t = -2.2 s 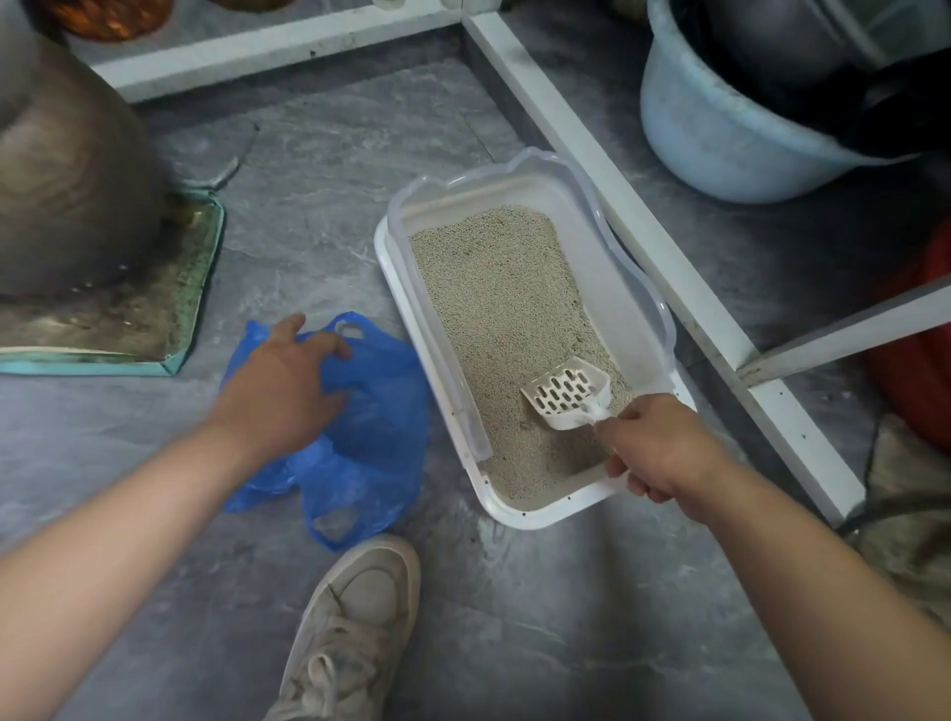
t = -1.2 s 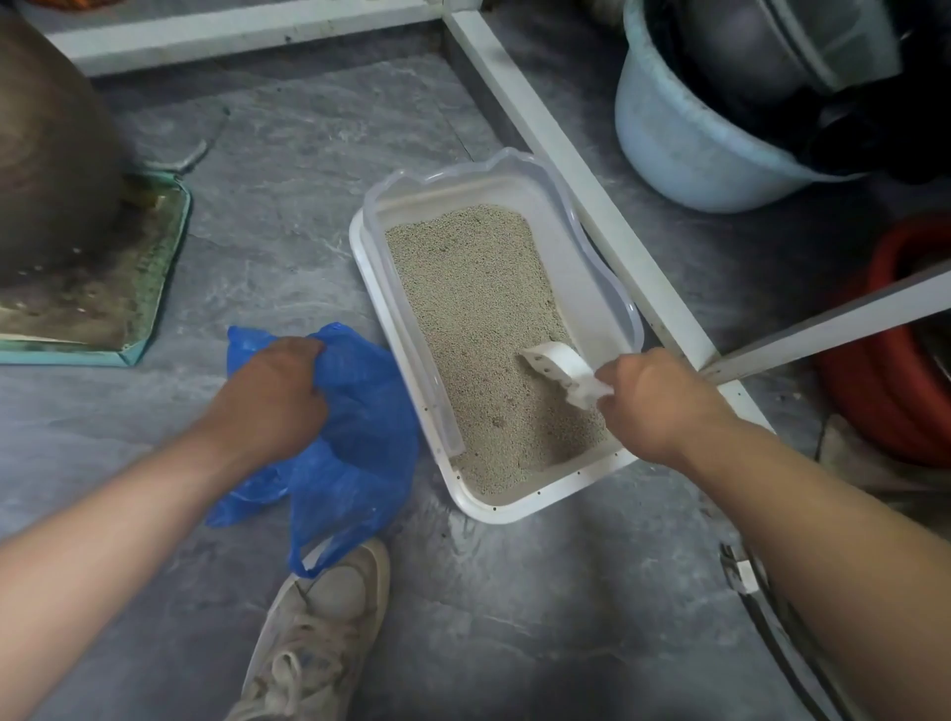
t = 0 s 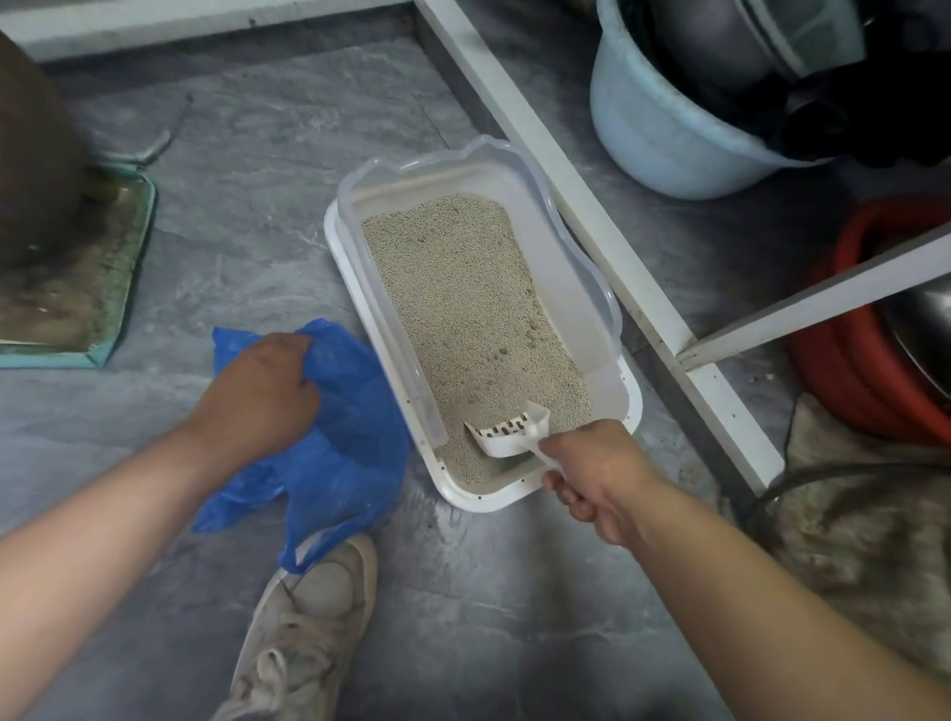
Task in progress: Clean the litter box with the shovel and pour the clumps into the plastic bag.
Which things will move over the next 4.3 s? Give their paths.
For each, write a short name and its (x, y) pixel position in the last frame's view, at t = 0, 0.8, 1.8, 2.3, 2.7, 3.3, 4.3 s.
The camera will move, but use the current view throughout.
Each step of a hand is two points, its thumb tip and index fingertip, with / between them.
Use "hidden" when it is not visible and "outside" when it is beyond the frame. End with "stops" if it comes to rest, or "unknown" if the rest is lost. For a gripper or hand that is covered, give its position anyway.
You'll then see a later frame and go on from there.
white slotted litter scoop: (517, 436) (460, 362) (422, 299) (418, 290) (408, 266) (465, 311) (478, 338)
blue plastic bag: (321, 437) (333, 433) (340, 439) (350, 436) stops
left hand: (293, 380)/(302, 340) (296, 368)/(312, 353) (334, 338)/(349, 343) (402, 311)/(381, 329) (404, 313)/(391, 323) (402, 312)/(387, 329) (417, 303)/(408, 328)
right hand: (549, 450)/(550, 457) (477, 383)/(478, 397) (429, 310)/(430, 348) (428, 303)/(431, 342) (421, 280)/(423, 319) (485, 344)/(487, 387) (491, 379)/(484, 417)

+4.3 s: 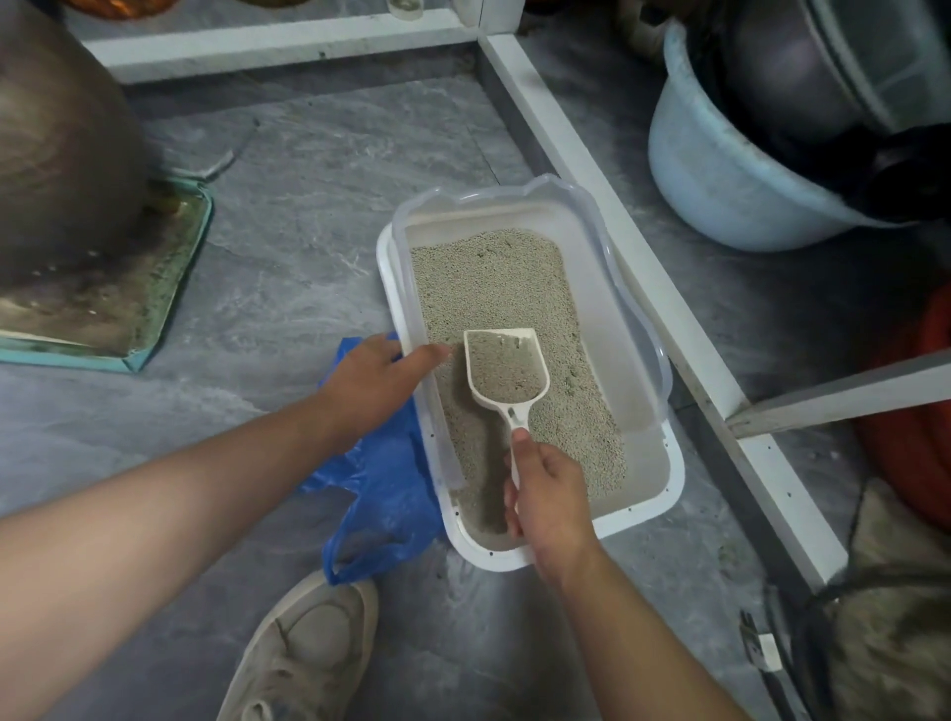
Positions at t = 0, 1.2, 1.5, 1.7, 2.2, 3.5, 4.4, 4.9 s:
white slotted litter scoop: (510, 384) (537, 381) (540, 381) (543, 381) (429, 406) (359, 446) (385, 424) (588, 394)
blue plastic bag: (379, 468) (338, 449) (331, 449) (326, 448) (319, 447) (311, 454) (321, 443) (331, 452)
left hand: (449, 343)/(436, 366) (328, 423)/(361, 348) (314, 420)/(346, 347) (311, 415)/(340, 343) (284, 408)/(315, 335) (270, 424)/(312, 340) (284, 412)/(315, 334) (406, 378)/(352, 358)
right hand: (519, 429)/(507, 470) (546, 431)/(541, 478) (547, 433)/(537, 481) (553, 436)/(534, 472) (446, 501)/(436, 531) (373, 505)/(381, 494) (399, 498)/(407, 490) (614, 453)/(616, 433)

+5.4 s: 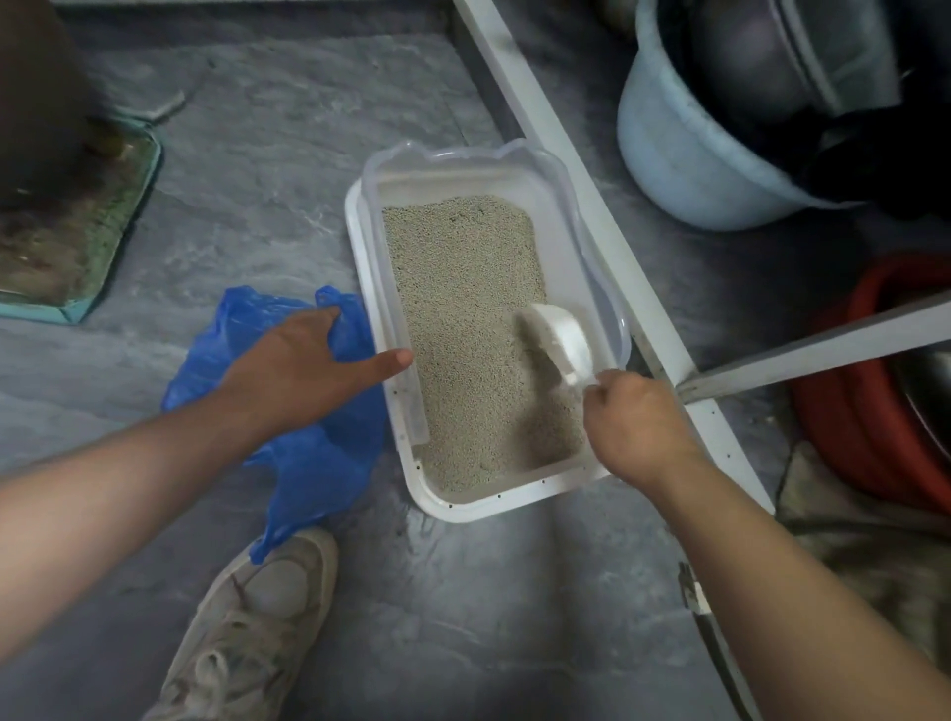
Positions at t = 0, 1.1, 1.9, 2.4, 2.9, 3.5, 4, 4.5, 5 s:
white slotted litter scoop: (565, 348) (542, 366) (525, 318) (514, 296) (518, 298) (517, 322) (513, 341) (510, 336) (500, 348)
left hand: (411, 358)/(331, 308) (414, 349)/(353, 303) (414, 346)/(376, 306) (415, 345)/(376, 305) (416, 344)/(383, 307) (415, 351)/(356, 304) (413, 353)/(349, 308) stops
right hand: (602, 387)/(598, 404) (574, 396)/(560, 393) (547, 345)/(529, 347) (532, 317)/(510, 329) (535, 330)/(513, 347) (542, 372)/(520, 398) (536, 395)/(518, 415) (534, 396)/(516, 417) (522, 406)/(507, 428)

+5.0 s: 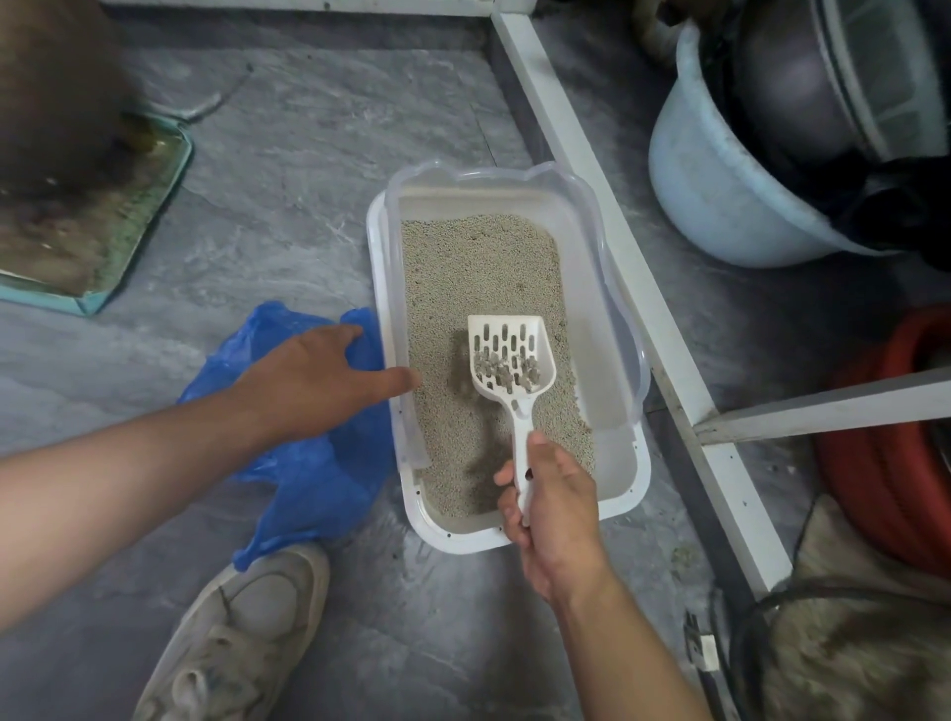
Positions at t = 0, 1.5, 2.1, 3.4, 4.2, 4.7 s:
white slotted litter scoop: (514, 375) (492, 357) (293, 393) (313, 409) (370, 329) (574, 352)
blue plastic bag: (297, 428) (289, 406) (241, 393) (254, 396) (265, 391) (303, 387)
left hand: (420, 373)/(359, 323) (228, 377)/(283, 296) (182, 370)/(244, 289) (201, 369)/(248, 290) (242, 363)/(280, 289) (363, 331)/(328, 287)
right hand: (532, 437)/(515, 459) (525, 431)/(494, 469) (318, 477)/(308, 483) (325, 477)/(340, 446) (387, 427)/(382, 423) (582, 407)/(584, 433)

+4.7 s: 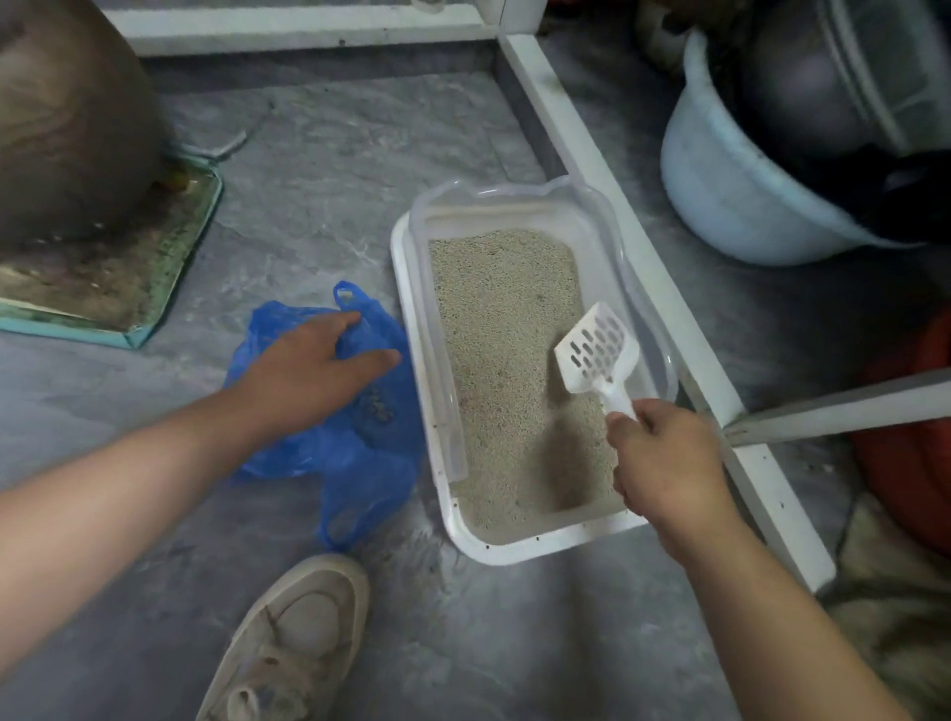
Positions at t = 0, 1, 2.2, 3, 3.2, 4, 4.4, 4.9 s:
white slotted litter scoop: (602, 361) (588, 389) (500, 409) (538, 355) (543, 350) (535, 303) (491, 293) (486, 280)
left hand: (396, 351)/(358, 311) (433, 359)/(400, 328) (427, 360)/(385, 310) (429, 357)/(405, 332) (426, 357)/(403, 330) (436, 361)/(423, 329) (432, 364)/(422, 323) (427, 366)/(414, 316)
right hand: (613, 415)/(616, 441) (609, 433)/(603, 453) (496, 444)/(486, 434) (549, 378)/(535, 374) (559, 374)/(545, 374) (541, 321)/(530, 340) (501, 311)/(491, 329) (500, 319)/(486, 331)

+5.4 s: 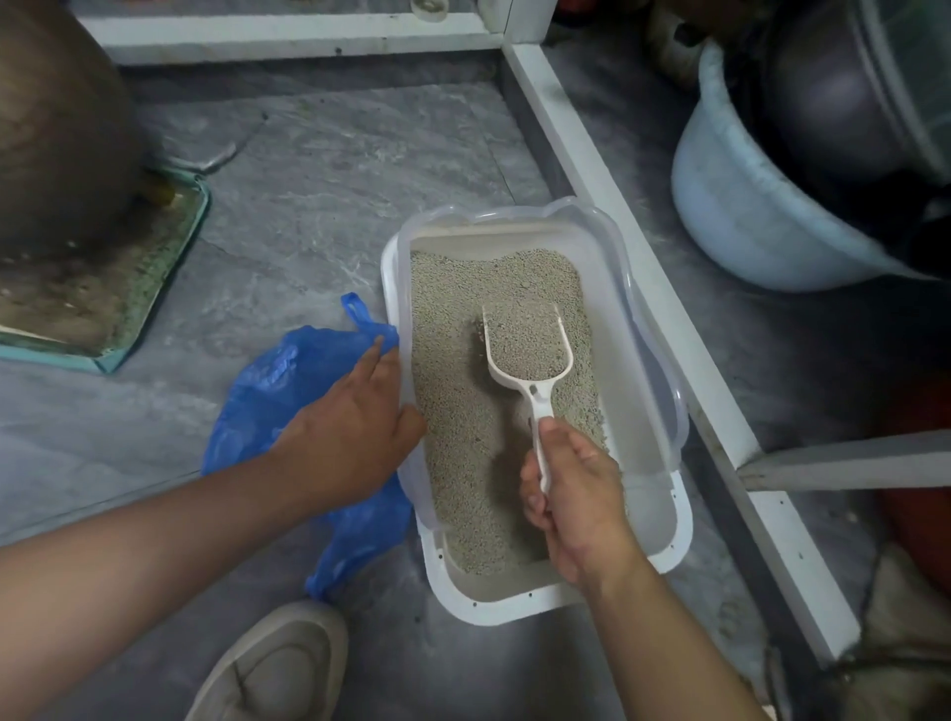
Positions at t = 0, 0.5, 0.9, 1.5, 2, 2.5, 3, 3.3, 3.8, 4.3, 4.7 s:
white slotted litter scoop: (530, 361) (541, 402) (561, 399) (575, 396) (559, 405) (565, 409) (357, 463) (371, 447) (524, 404) (512, 450) (505, 439)
left hand: (416, 403)/(398, 349) (422, 408)/(404, 364) (428, 407)/(410, 361) (429, 405)/(403, 357) (356, 423)/(367, 355) (255, 416)/(285, 334) (254, 425)/(285, 340) (250, 427)/(286, 339) (262, 418)/(291, 332) (267, 429)/(297, 343) (263, 430)/(287, 347)
right hand: (541, 422)/(530, 437) (552, 469)/(540, 491) (566, 469)/(554, 489) (582, 472)/(564, 495) (570, 493)/(549, 509) (581, 500)/(562, 520) (383, 555)/(396, 561) (395, 539)/(403, 538) (550, 494)/(536, 513) (539, 484)/(526, 498) (540, 463)/(549, 501)

